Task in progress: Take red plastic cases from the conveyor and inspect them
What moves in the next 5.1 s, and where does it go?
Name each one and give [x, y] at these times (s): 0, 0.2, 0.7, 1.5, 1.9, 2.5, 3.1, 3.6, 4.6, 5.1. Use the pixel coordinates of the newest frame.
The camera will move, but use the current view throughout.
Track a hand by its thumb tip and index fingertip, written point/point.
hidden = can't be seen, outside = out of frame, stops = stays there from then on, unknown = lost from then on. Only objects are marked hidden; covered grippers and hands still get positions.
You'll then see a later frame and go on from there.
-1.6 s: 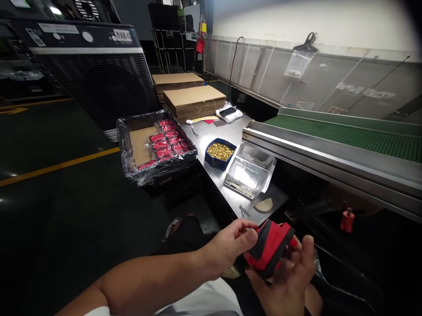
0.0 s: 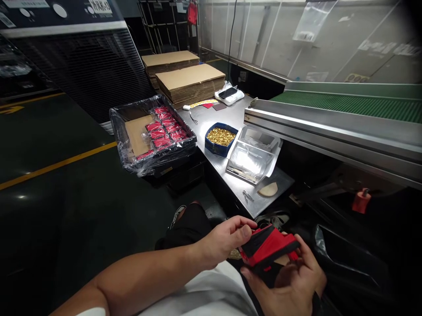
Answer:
red and black plastic case: [268, 248] [268, 252] [267, 256] [263, 250] [261, 246] [257, 245] [259, 245] [259, 248] [256, 249] [267, 250]
left hand: [253, 226]/[258, 229] [250, 226]/[257, 229] [250, 228]/[257, 232] [243, 222]/[253, 242] [241, 227]/[249, 242] [250, 248]/[249, 241] [265, 284]/[254, 241] [256, 256]/[252, 235] [245, 232]/[249, 234] [240, 240]/[246, 243]
right hand: [247, 266]/[296, 238] [244, 266]/[297, 244] [240, 263]/[297, 252] [241, 261]/[295, 244] [250, 260]/[284, 237] [263, 253]/[271, 235] [275, 249]/[258, 239] [248, 264]/[281, 235] [246, 264]/[275, 233] [247, 269]/[295, 237]

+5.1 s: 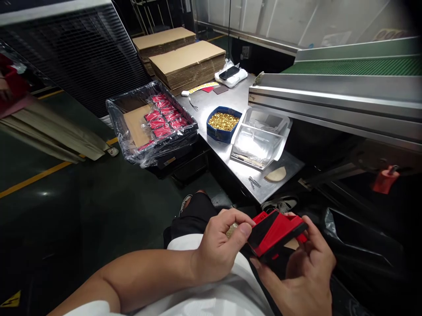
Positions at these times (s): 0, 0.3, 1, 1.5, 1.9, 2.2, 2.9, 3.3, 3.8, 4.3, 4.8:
red and black plastic case: [277, 234] [271, 234] [273, 233] [276, 233] [277, 231] [274, 229] [266, 229] [266, 225] [255, 232] stops
left hand: [248, 225]/[254, 228] [249, 225]/[254, 227] [247, 226]/[252, 228] [275, 272]/[255, 223] [272, 258]/[260, 220] [267, 250]/[258, 214] [267, 261]/[256, 206] [259, 255]/[242, 198] [255, 252]/[259, 207] [259, 258]/[229, 186] [257, 261]/[226, 187]
right hand: [255, 253]/[308, 220] [255, 253]/[296, 217] [257, 252]/[303, 217] [255, 250]/[308, 218] [258, 244]/[309, 220] [262, 239]/[307, 217] [268, 239]/[285, 226] [281, 233]/[254, 223] [258, 240]/[274, 214] [264, 244]/[277, 225] [264, 247]/[278, 227]

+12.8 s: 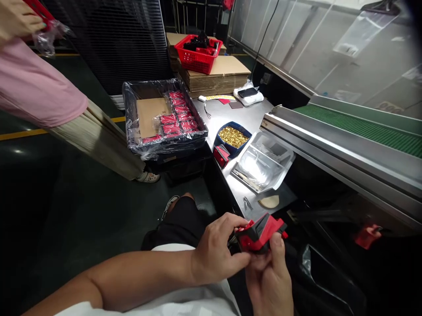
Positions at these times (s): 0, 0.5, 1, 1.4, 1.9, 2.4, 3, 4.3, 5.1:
red and black plastic case: [261, 234] [264, 233] [259, 234] [261, 235] [241, 237] [253, 241] [243, 238] [255, 247] [258, 254]
left hand: [247, 256]/[250, 227] [239, 241]/[241, 212] [241, 243]/[238, 211] [240, 243]/[240, 211] [247, 258]/[247, 211] [246, 260]/[239, 217] [248, 262]/[246, 217] [247, 263]/[249, 228] [248, 283]/[245, 232]
right hand: [277, 231]/[267, 226] [296, 246]/[279, 233] [288, 248]/[271, 237] [288, 251]/[277, 236] [246, 255]/[260, 226] [252, 258]/[265, 236] [252, 261]/[264, 237] [256, 257]/[274, 232] [263, 264]/[295, 239]

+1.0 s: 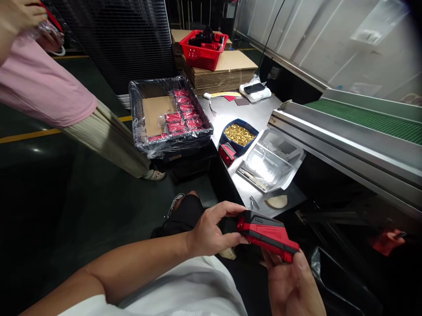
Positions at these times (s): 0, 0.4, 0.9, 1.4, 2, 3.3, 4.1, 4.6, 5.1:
red and black plastic case: [267, 235] [269, 236] [248, 237] [261, 242] [250, 239] [263, 249] [267, 256] [265, 257] [263, 265]
left hand: [248, 243]/[245, 211] [247, 244]/[247, 211] [254, 260]/[255, 212] [253, 261]/[246, 217] [255, 264]/[253, 217] [255, 265]/[257, 229] [256, 285]/[252, 233] [258, 295]/[249, 243] [252, 221]/[239, 234]
right hand: [299, 251]/[280, 238] [299, 254]/[286, 238] [253, 256]/[268, 226] [259, 259]/[273, 237] [259, 262]/[272, 238] [264, 258]/[283, 234] [272, 266]/[307, 242] [272, 269]/[296, 238] unknown

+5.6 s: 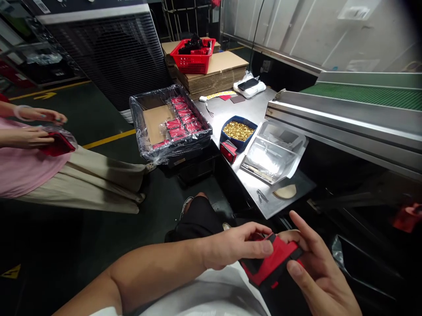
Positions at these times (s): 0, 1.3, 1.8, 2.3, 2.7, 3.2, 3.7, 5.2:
red and black plastic case: [272, 260] [254, 232] [249, 224] [252, 235] [254, 242] [259, 236] [259, 247] [237, 235]
small metal clippers: [261, 196] [261, 196] [261, 196] [261, 196] [261, 196] [261, 196] [261, 196] [272, 201]
left hand: [277, 251]/[274, 234] [244, 208]/[253, 213] [237, 201]/[246, 200] [237, 196]/[263, 220] [242, 198]/[263, 220] [274, 274]/[275, 216] [272, 299]/[280, 223] [248, 276]/[248, 212]
right hand: [291, 257]/[293, 218] [249, 270]/[277, 225] [239, 265]/[262, 219] [249, 262]/[285, 218] [245, 265]/[282, 221] [278, 260]/[281, 216] [276, 264]/[278, 224] [268, 202]/[273, 202]

